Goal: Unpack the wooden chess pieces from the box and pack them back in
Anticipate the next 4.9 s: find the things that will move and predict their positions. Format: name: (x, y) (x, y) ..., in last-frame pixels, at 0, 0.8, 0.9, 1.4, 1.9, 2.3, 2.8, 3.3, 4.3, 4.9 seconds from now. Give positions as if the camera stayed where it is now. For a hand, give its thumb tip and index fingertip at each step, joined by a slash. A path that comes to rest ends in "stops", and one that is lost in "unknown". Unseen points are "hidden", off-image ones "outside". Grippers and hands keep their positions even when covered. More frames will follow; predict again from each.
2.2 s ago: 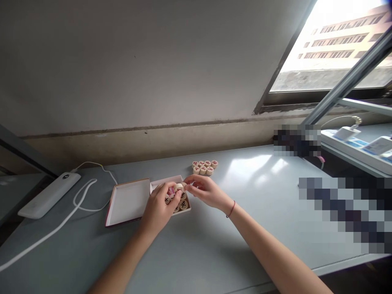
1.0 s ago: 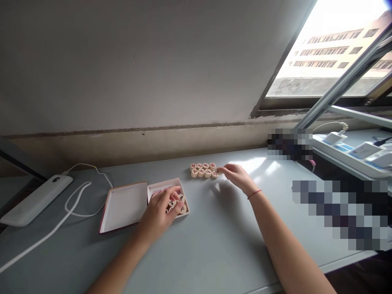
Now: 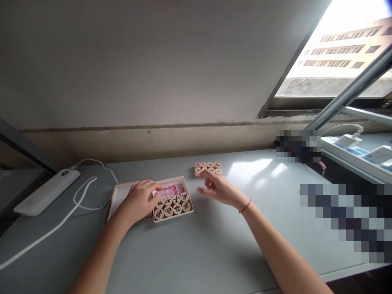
round wooden chess piece: (160, 204) (161, 191) (173, 193) (201, 183) (199, 181) (199, 181) hidden hidden hidden hidden
round wooden chess piece: hidden (162, 196) (172, 198) (173, 190) (178, 193) (179, 194) (199, 180) stops
left hand: (159, 192)/(164, 192) (166, 197)/(165, 194) (172, 199)/(172, 195) (176, 192)/(176, 186) (179, 195)/(179, 189) (181, 196)/(182, 191) (185, 200)/(186, 190) (183, 197)/(184, 191) (169, 197)/(171, 200) (170, 194)/(168, 199)
right hand: (200, 191)/(200, 182) (184, 213)/(183, 187) (184, 207)/(182, 193) (202, 182)/(209, 189) (218, 181)/(222, 188) (209, 181)/(212, 188) (199, 177)/(207, 187) (198, 180)/(208, 188) (181, 212)/(182, 196) (181, 216)/(181, 191)

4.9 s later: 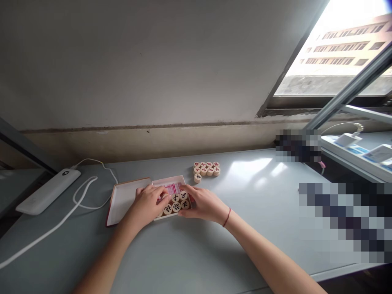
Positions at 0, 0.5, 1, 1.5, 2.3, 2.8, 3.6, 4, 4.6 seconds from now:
round wooden chess piece: hidden (193, 180) (206, 177) hidden hidden hidden hidden hidden hidden
round wooden chess piece: hidden (171, 187) (173, 186) (183, 197) (210, 177) (207, 178) stops
left hand: (168, 193)/(167, 197) (172, 185)/(172, 184) (178, 191)/(176, 181) (187, 202)/(188, 192) (185, 201)/(187, 191) (186, 201)/(188, 189) (180, 197)/(186, 190) (174, 193)/(180, 187) (176, 196)/(175, 198)
right hand: (179, 214)/(180, 190) (196, 183)/(197, 187) (204, 177)/(215, 185) (200, 183)/(204, 188) (211, 179)/(211, 180) (186, 189)/(189, 197) (207, 182)/(213, 183) (208, 181)/(213, 185) (183, 212)/(182, 194)

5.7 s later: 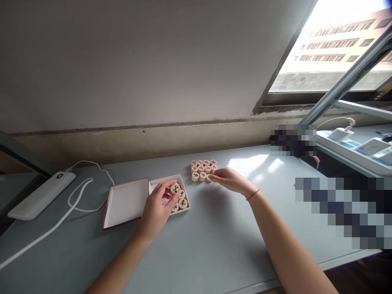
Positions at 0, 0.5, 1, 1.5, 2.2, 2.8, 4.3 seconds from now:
round wooden chess piece: (175, 188) (181, 194) (210, 176) stops
round wooden chess piece: (182, 194) (182, 194) (182, 194) (182, 194) (186, 195) (218, 178) hidden
round wooden chess piece: hidden hidden hidden hidden (184, 198) (178, 192) (216, 176)
left hand: (178, 194)/(177, 185) (183, 198)/(183, 188) (178, 195)/(181, 188) (173, 198)/(176, 193) (183, 197)/(184, 194) (176, 195)/(182, 190) (151, 191)/(152, 181)
right hand: (206, 179)/(216, 187) (209, 176)/(215, 184) (209, 181)/(220, 185) (199, 189)/(194, 187) (190, 197)/(182, 196) (221, 179)/(227, 184) (215, 181)/(227, 184)

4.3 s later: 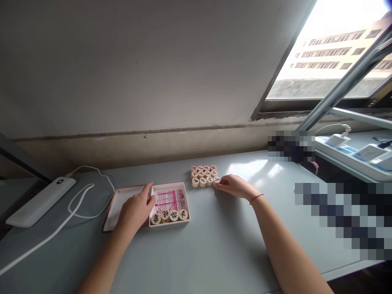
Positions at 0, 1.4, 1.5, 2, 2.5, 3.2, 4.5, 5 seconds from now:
round wooden chess piece: (156, 218) hidden hidden (160, 216) (170, 203) (198, 193) hidden hidden
round wooden chess piece: hidden hidden hidden hidden (168, 209) (173, 198) (196, 194) (197, 191)
left hand: (152, 195)/(153, 185) (165, 205)/(165, 215) (162, 206)/(161, 217) (162, 219)/(162, 221) (171, 205)/(173, 195) (176, 204)/(178, 194) (179, 219)/(185, 203) (179, 218)/(185, 205)
right hand: (215, 186)/(227, 189) (189, 198)/(184, 202) (189, 197)/(184, 203) (189, 198)/(183, 203) (181, 208)/(177, 203) (200, 193)/(200, 194) (198, 199)/(198, 192) (197, 197)/(197, 192)

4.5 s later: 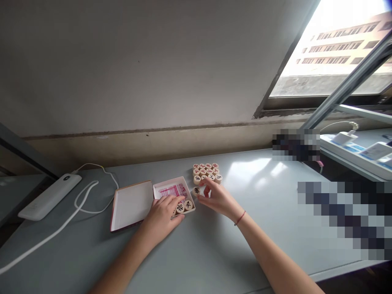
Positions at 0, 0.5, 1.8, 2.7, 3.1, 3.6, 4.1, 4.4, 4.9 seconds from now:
round wooden chess piece: (171, 210) (171, 210) (171, 210) (171, 204) (194, 194) (207, 188) (206, 187) hidden hidden
round wooden chess piece: hidden hidden hidden hidden (180, 201) (176, 198) (185, 202) (207, 184) (206, 185)
left hand: (181, 214)/(186, 199) (181, 214)/(186, 201) (174, 214)/(174, 198) (172, 202)/(173, 202) (179, 203)/(181, 201) (176, 202)/(182, 195) (186, 208)/(188, 201) (185, 208)/(188, 198) (183, 207)/(188, 199)
right hand: (199, 195)/(199, 188) (198, 194)/(198, 188) (188, 212)/(185, 201) (186, 206)/(185, 197) (200, 196)/(199, 199) (212, 189)/(218, 195) (187, 207)/(195, 211) (206, 182)/(215, 193) (207, 186)/(214, 196)

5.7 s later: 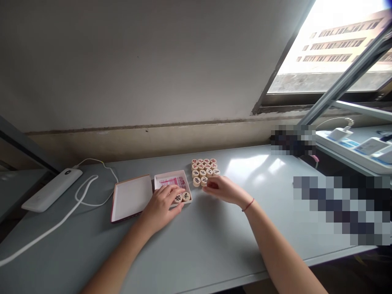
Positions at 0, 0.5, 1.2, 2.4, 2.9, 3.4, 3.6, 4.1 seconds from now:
round wooden chess piece: (178, 198) (179, 200) (183, 199) (211, 184) hidden hidden hidden hidden
round wooden chess piece: hidden hidden (182, 203) (185, 202) (213, 183) (213, 181) stops
right hand: (204, 190)/(213, 193) (190, 207)/(184, 196) (188, 201)/(190, 204) (186, 204)/(195, 208) (215, 184)/(222, 190) (211, 188)/(222, 190) (213, 187)/(221, 189) (201, 201)/(201, 198)

